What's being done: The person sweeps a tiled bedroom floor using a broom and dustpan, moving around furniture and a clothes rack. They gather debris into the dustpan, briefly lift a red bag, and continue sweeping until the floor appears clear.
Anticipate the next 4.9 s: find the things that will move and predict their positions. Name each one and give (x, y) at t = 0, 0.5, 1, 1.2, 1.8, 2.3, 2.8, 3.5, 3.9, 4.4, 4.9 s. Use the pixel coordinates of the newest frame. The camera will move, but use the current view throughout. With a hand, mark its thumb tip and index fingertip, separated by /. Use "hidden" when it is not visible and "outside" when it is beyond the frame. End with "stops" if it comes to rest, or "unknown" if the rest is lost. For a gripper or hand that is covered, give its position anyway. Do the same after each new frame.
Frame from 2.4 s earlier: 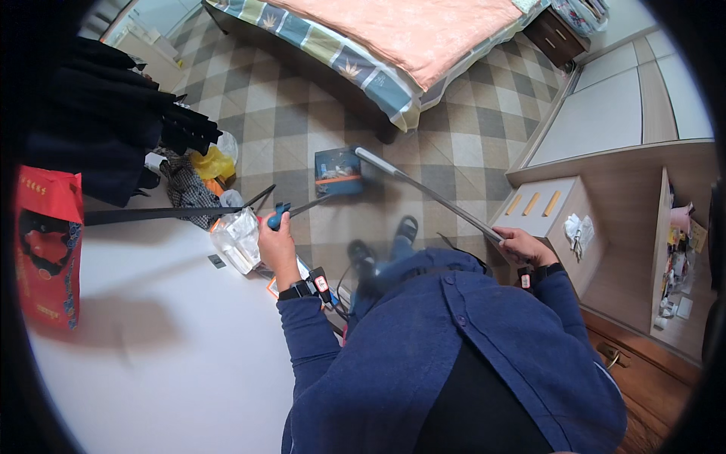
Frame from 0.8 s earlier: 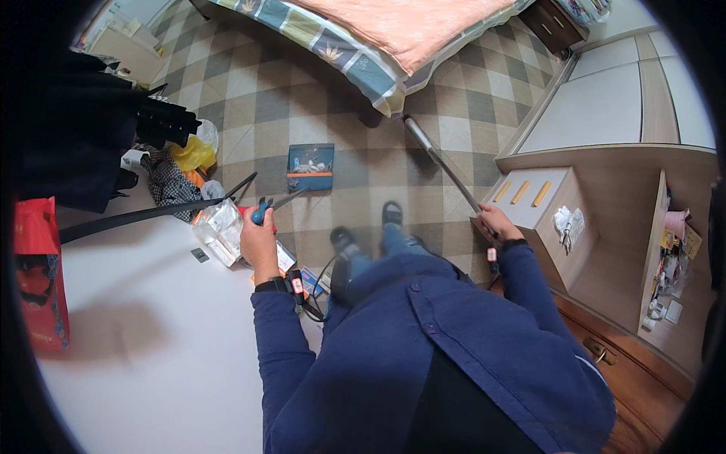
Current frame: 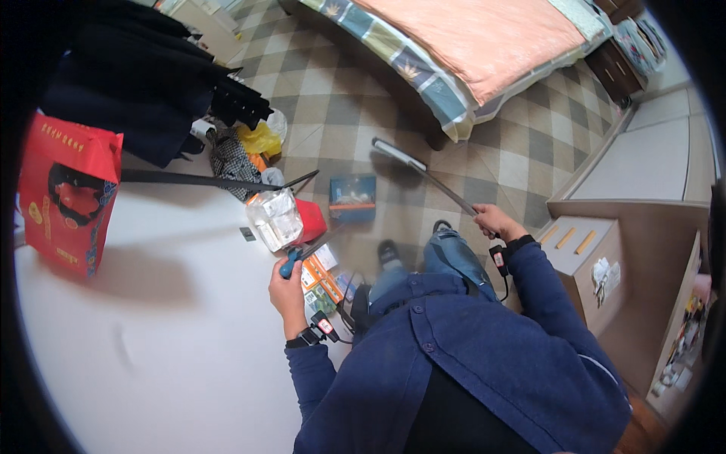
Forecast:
broom with metal handle: (429, 178) (409, 159) (364, 160) (373, 190) (398, 164) (410, 215) (410, 186) (420, 162) (435, 164) (440, 220) (505, 196)
blue long-handled dustpan: (351, 204) (355, 212) (387, 246) (395, 256) (394, 280) (396, 289) (397, 294) (394, 262) (400, 235) (408, 257) (440, 253)
left hand: (298, 262)/(288, 259) (332, 291)/(320, 293) (384, 330)/(371, 337) (396, 335)/(384, 340) (404, 333)/(393, 339) (402, 326)/(391, 331) (404, 343)/(393, 346) (394, 327)/(380, 329) (381, 308)/(367, 309) (359, 313)/(345, 309) (364, 294)/(352, 286)
right hand: (476, 221)/(470, 210) (459, 179)/(456, 180) (412, 168)/(410, 168) (416, 192)/(415, 192) (454, 161)/(454, 162) (459, 189)/(450, 190) (451, 184)/(451, 185) (473, 162)/(465, 164) (479, 186)/(476, 185) (491, 252)/(480, 240) (503, 225)/(501, 224)

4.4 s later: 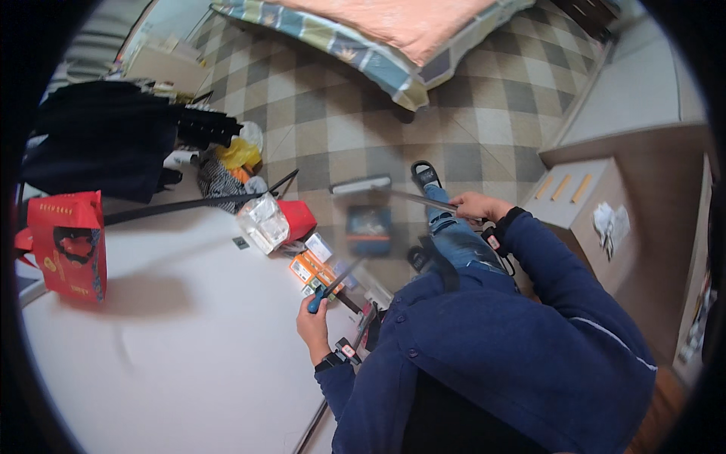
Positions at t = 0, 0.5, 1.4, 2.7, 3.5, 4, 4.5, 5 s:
broom with metal handle: (395, 193) (470, 153) (539, 159) (510, 258) (510, 272) (520, 303) (508, 292) (506, 345)
blue long-handled dustpan: (368, 236) (398, 227) (469, 187) (486, 221) (490, 237) (486, 237) (490, 242) (521, 289)
left hand: (325, 299)/(314, 297) (322, 279)/(311, 274) (383, 183)/(371, 170) (436, 170)/(436, 153) (445, 190)/(446, 173) (437, 193)/(439, 175) (448, 192)/(451, 174) (516, 237)/(524, 223)
right hand: (457, 215)/(446, 205) (474, 184)/(473, 185) (533, 201)/(529, 201) (491, 293)/(487, 297) (486, 310)/(483, 308) (493, 333)/(491, 335) (492, 337)/(492, 326) (480, 367)/(478, 360)

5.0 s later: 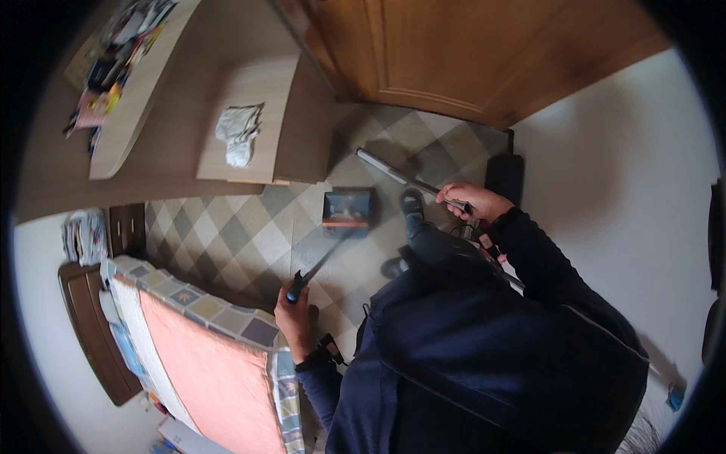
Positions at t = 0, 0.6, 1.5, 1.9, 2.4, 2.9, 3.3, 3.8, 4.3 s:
broom with metal handle: (408, 182) (459, 142) (509, 124) (518, 117) (517, 103) (514, 104) (510, 105) (512, 98) (505, 98)
blue long-handled dustpan: (345, 220) (376, 162) (429, 139) (444, 144) stops
left hand: (305, 288)/(292, 283) (335, 172)/(324, 162) (443, 99)/(447, 89) (467, 100)/(472, 92) (467, 98)/(475, 83) (463, 99)/(471, 79) (462, 97)/(469, 78) stops
right hand: (449, 195)/(442, 202) (493, 143)/(482, 146) (542, 112)/(537, 110) (549, 92)/(541, 90) (543, 73)/(534, 71) (540, 71)/(533, 66) (532, 71)/(525, 68) (526, 62)/(532, 74) (517, 63)/(523, 75)

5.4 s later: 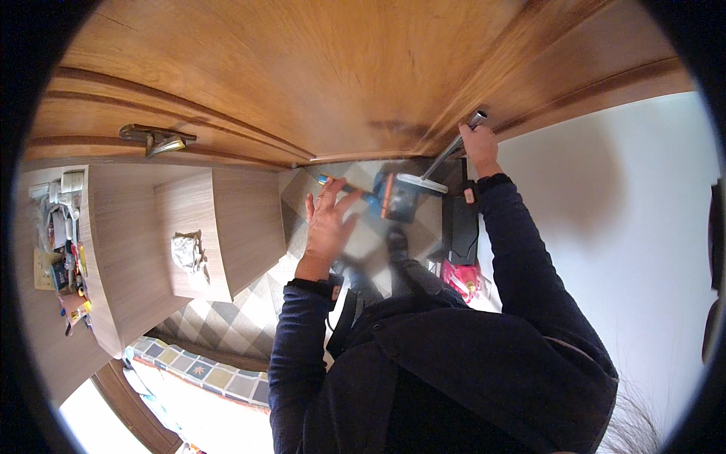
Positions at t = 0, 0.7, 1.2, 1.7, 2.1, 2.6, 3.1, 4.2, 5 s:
left hand: (354, 218)/(358, 193) (353, 216)/(359, 192) (349, 216)/(355, 193) (342, 211)/(352, 191) (357, 213)/(372, 200) (451, 311)/(462, 308) (478, 415)/(476, 406) (303, 427)/(301, 423) (247, 366)/(248, 361)
right hand: (460, 122)/(471, 135) (467, 114)/(482, 126) (458, 128)/(471, 127) (485, 181)/(484, 181) (445, 322)/(442, 322) (377, 373)/(375, 369) (344, 398)/(346, 394) (338, 305)/(340, 302) (363, 322)/(365, 321)

